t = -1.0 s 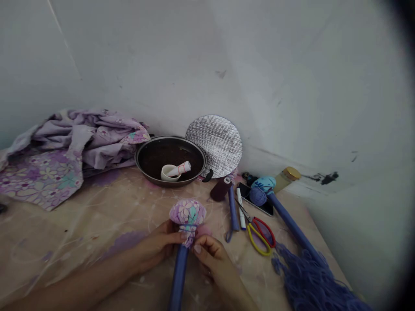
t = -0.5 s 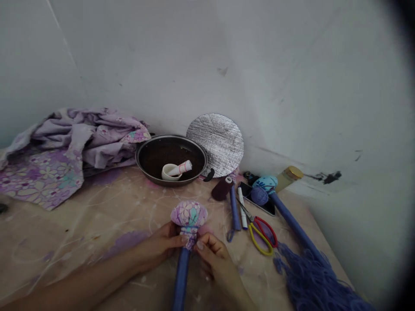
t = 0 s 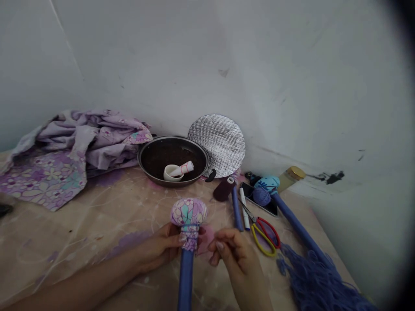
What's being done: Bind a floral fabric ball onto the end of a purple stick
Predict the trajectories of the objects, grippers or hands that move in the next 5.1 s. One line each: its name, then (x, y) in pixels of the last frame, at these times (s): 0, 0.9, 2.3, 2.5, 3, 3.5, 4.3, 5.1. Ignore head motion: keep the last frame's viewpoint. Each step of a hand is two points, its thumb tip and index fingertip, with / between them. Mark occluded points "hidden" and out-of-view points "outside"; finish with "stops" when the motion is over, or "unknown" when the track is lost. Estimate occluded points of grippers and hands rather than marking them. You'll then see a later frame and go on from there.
needle with dark thread: (213, 243) (196, 251) (197, 250) (196, 250) (196, 249) stops
left hand: (189, 240)/(197, 226) (189, 234)/(192, 226) (189, 238)/(195, 223) (189, 237)/(196, 223) (188, 239)/(195, 222) (189, 244)/(194, 221) (189, 244)/(193, 219) (188, 245)/(194, 222)
right hand: (219, 241)/(214, 238) (206, 259)/(194, 261) (206, 257)/(192, 257) (207, 258)/(194, 259) (204, 254)/(195, 257) (204, 253)/(194, 258) (201, 253)/(192, 256) (201, 252)/(194, 256)

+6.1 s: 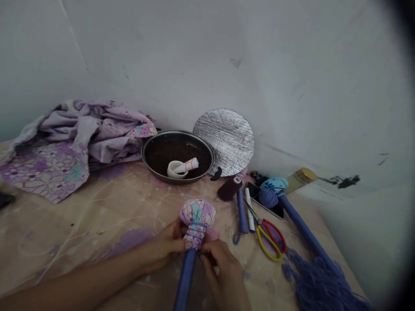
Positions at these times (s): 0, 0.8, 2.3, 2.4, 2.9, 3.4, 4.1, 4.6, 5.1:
right hand: (208, 256)/(200, 258) (206, 253)/(200, 255) (204, 252)/(200, 255) (204, 255)/(200, 255) (203, 251)/(201, 251) (203, 254)/(201, 252) (203, 255)/(202, 252) (212, 253)/(207, 253) (205, 253)/(201, 260)

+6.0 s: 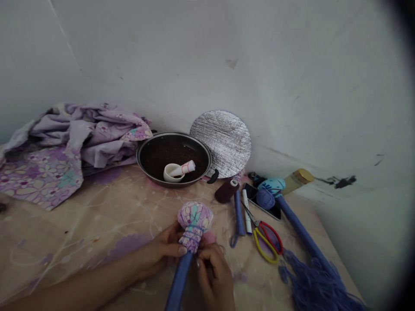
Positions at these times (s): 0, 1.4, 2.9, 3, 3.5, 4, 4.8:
left hand: (188, 251)/(197, 222) (190, 255)/(199, 216) (192, 245)/(192, 213) stops

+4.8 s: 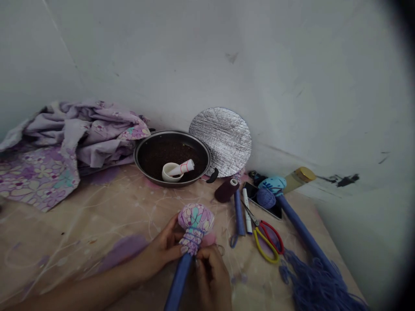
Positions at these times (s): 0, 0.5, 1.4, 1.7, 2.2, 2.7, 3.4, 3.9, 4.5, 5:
purple stick with floral fabric ball: (189, 249) (189, 248) (189, 249) (189, 250) (188, 248) (189, 249) (189, 250) (189, 252) (188, 255) (190, 258)
needle with dark thread: (196, 257) (195, 256) (195, 257) (195, 257) (196, 257) (196, 256) (195, 256) (196, 256) (190, 253) (198, 233)
left hand: (189, 247)/(189, 212) (189, 245)/(190, 213) (189, 247)/(187, 212) (189, 248)/(187, 212) (189, 245)/(190, 213) (189, 244)/(189, 213) (190, 248)/(187, 213) (190, 249)/(187, 213) (190, 254)/(188, 215) (192, 256)/(188, 216)
right hand: (200, 259)/(194, 265) (199, 259)/(193, 264) (199, 259)/(195, 263) (199, 260)/(195, 266) (200, 259)/(196, 266) (199, 256)/(195, 263) (199, 257)/(196, 265) (201, 257)/(198, 262) (195, 253)/(192, 259) (203, 234)/(197, 239)

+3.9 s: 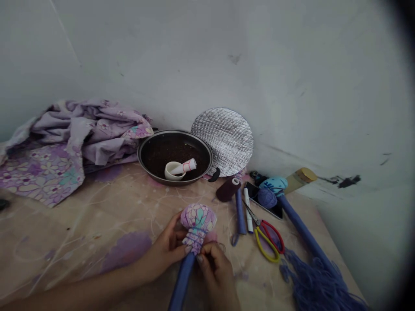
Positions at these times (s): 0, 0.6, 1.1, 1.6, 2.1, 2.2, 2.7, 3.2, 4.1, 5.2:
needle with dark thread: (198, 253) (193, 250) (202, 230) (240, 211) (252, 207) (235, 221) (207, 244) (201, 252) (236, 237) (208, 252)
right hand: (203, 254)/(200, 259) (197, 249)/(194, 256) (206, 231)/(200, 235) (258, 195)/(257, 198) (264, 207)/(261, 208) (247, 215)/(243, 219) (207, 244)/(210, 242) (201, 253)/(206, 259) (242, 237)/(240, 230) (209, 250)/(215, 261)

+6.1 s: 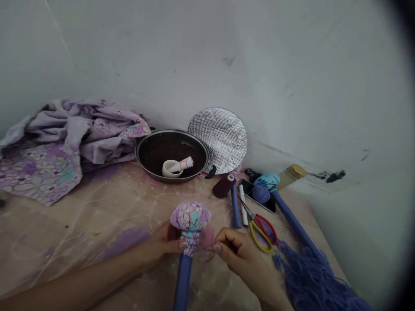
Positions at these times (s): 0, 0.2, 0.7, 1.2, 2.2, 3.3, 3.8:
purple stick with floral fabric ball: (188, 247) (186, 242) (187, 239) stops
needle with dark thread: (209, 249) (221, 235) (198, 245) stops
left hand: (187, 246)/(196, 219) (186, 239)/(194, 222) (187, 232)/(193, 219) (187, 230)/(190, 218) (187, 233)/(191, 217) (188, 236)/(192, 220) (186, 236)/(193, 222)
right hand: (213, 243)/(217, 248) (230, 232)/(227, 218) (205, 252)/(200, 257) (207, 257)/(196, 256) (207, 257)/(194, 254) (205, 255)/(196, 254) (203, 252)/(197, 254)

